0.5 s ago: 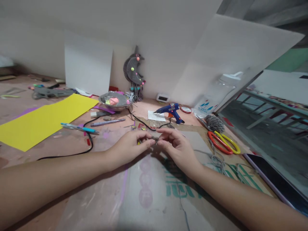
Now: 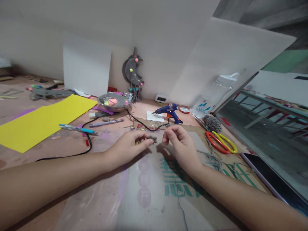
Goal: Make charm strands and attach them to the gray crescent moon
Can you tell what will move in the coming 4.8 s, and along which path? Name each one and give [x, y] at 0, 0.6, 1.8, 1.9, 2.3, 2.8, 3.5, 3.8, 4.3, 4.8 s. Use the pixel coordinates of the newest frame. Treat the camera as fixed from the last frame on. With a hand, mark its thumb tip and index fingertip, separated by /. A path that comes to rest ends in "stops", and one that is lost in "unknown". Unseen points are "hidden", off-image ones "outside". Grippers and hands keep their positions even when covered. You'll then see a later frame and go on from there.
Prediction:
small round gray yarn charm: [153, 139] [152, 136] [155, 138] [160, 133] [161, 135] [152, 143] [152, 145] [150, 146] [150, 146] [153, 146]
yellow heart charm with gray yarn strand: [138, 142] [138, 142] [138, 142] [138, 142] [150, 143] [149, 150] [149, 150] [148, 149] [148, 149] hidden
left hand: [153, 141]/[152, 146] [152, 138]/[152, 142] [151, 138]/[157, 137] [149, 136]/[155, 134] [153, 140]/[156, 138] [150, 137]/[154, 134] [151, 138]/[155, 135] [152, 139]/[155, 136] [153, 140]/[155, 138] [156, 147]/[160, 144]
right hand: [167, 130]/[166, 135] [165, 132]/[164, 134] [161, 139]/[160, 139] [164, 134]/[164, 136] [163, 132]/[164, 136] [152, 150]/[155, 143] [150, 152]/[153, 145] [153, 149]/[152, 146] [155, 146]/[154, 147] [157, 144]/[155, 148]

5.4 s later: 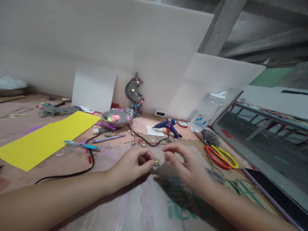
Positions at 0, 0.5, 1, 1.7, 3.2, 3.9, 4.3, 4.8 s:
blue hot glue gun: [169, 124] [169, 124] [169, 124] hidden [182, 141] [182, 140] [183, 139] [184, 140]
small round gray yarn charm: [156, 163] [157, 161] [156, 163] [156, 162] [156, 163] [156, 163] [154, 154] [152, 144]
left hand: [155, 162]/[154, 165] [153, 162]/[152, 163] [154, 162]/[153, 163] [153, 159]/[152, 162] [151, 163]/[157, 163] [145, 151]/[147, 151] [162, 163]/[157, 160] [150, 144]/[153, 141]

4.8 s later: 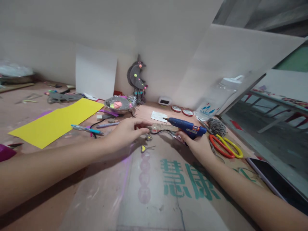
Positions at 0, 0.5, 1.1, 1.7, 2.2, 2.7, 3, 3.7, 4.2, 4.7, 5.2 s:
blue hot glue gun: [187, 127] [180, 138] [179, 139] stops
left hand: [150, 130]/[154, 127] [146, 132]/[146, 132] stops
right hand: [179, 131]/[180, 132] [172, 142]/[172, 143] [171, 144]/[172, 144] stops

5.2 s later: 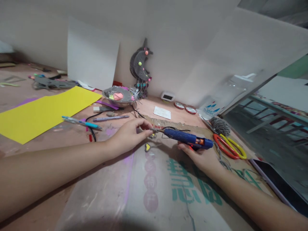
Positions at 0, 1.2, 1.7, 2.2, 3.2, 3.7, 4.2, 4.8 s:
blue hot glue gun: [188, 139] [176, 108] stops
small round gray yarn charm: [154, 130] [155, 130] [152, 125] [152, 125] [154, 131] [156, 137] [157, 134] [159, 136]
yellow heart charm with gray yarn strand: [147, 147] [147, 147] [147, 147] [156, 140] [172, 126] [169, 134] [166, 133] hidden
left hand: [151, 131]/[152, 131] [152, 131]/[152, 130] [150, 126]/[150, 127] [149, 126]/[149, 125] [151, 133]/[152, 132] [153, 140]/[156, 141] [154, 139]/[154, 141] [156, 141]/[155, 143]
right hand: [179, 143]/[181, 143] [175, 113]/[177, 112] [179, 130]/[176, 131] [153, 157]/[145, 156] [175, 124]/[176, 126] [173, 134]/[175, 131] [170, 135]/[171, 129] [164, 137]/[159, 136]

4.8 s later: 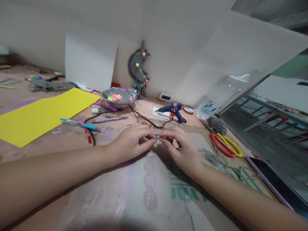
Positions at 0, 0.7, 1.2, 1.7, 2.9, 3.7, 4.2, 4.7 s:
left hand: [154, 141]/[154, 143] [152, 137]/[156, 131] [153, 137]/[155, 138] [153, 139]/[155, 139] stops
right hand: [163, 137]/[158, 136] [168, 135]/[166, 137] [163, 139]/[162, 139] [163, 139]/[159, 140] [164, 137]/[160, 138] [161, 139]/[160, 139] [160, 139]/[158, 137] [161, 139]/[159, 136]

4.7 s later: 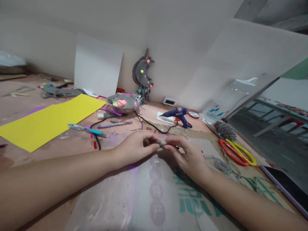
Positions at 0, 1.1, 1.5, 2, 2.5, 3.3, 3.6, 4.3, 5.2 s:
yellow heart charm with gray yarn strand: hidden [159, 155] [158, 148] [159, 148] [159, 149] [159, 149] [158, 147] [156, 150] hidden
left hand: [158, 146]/[162, 147] [158, 145]/[161, 146] [157, 141]/[159, 141] [157, 141]/[160, 141] [158, 141]/[160, 141] [158, 141]/[159, 141] [157, 140]/[160, 140] [153, 146]/[157, 151] [162, 148]/[163, 147]
right hand: [167, 145]/[164, 142] [175, 158]/[165, 138] [175, 136]/[172, 141] [169, 143]/[167, 139] [174, 139]/[168, 134] [174, 138]/[169, 133] [161, 150]/[162, 131] [184, 134]/[179, 128] [172, 145]/[167, 137]

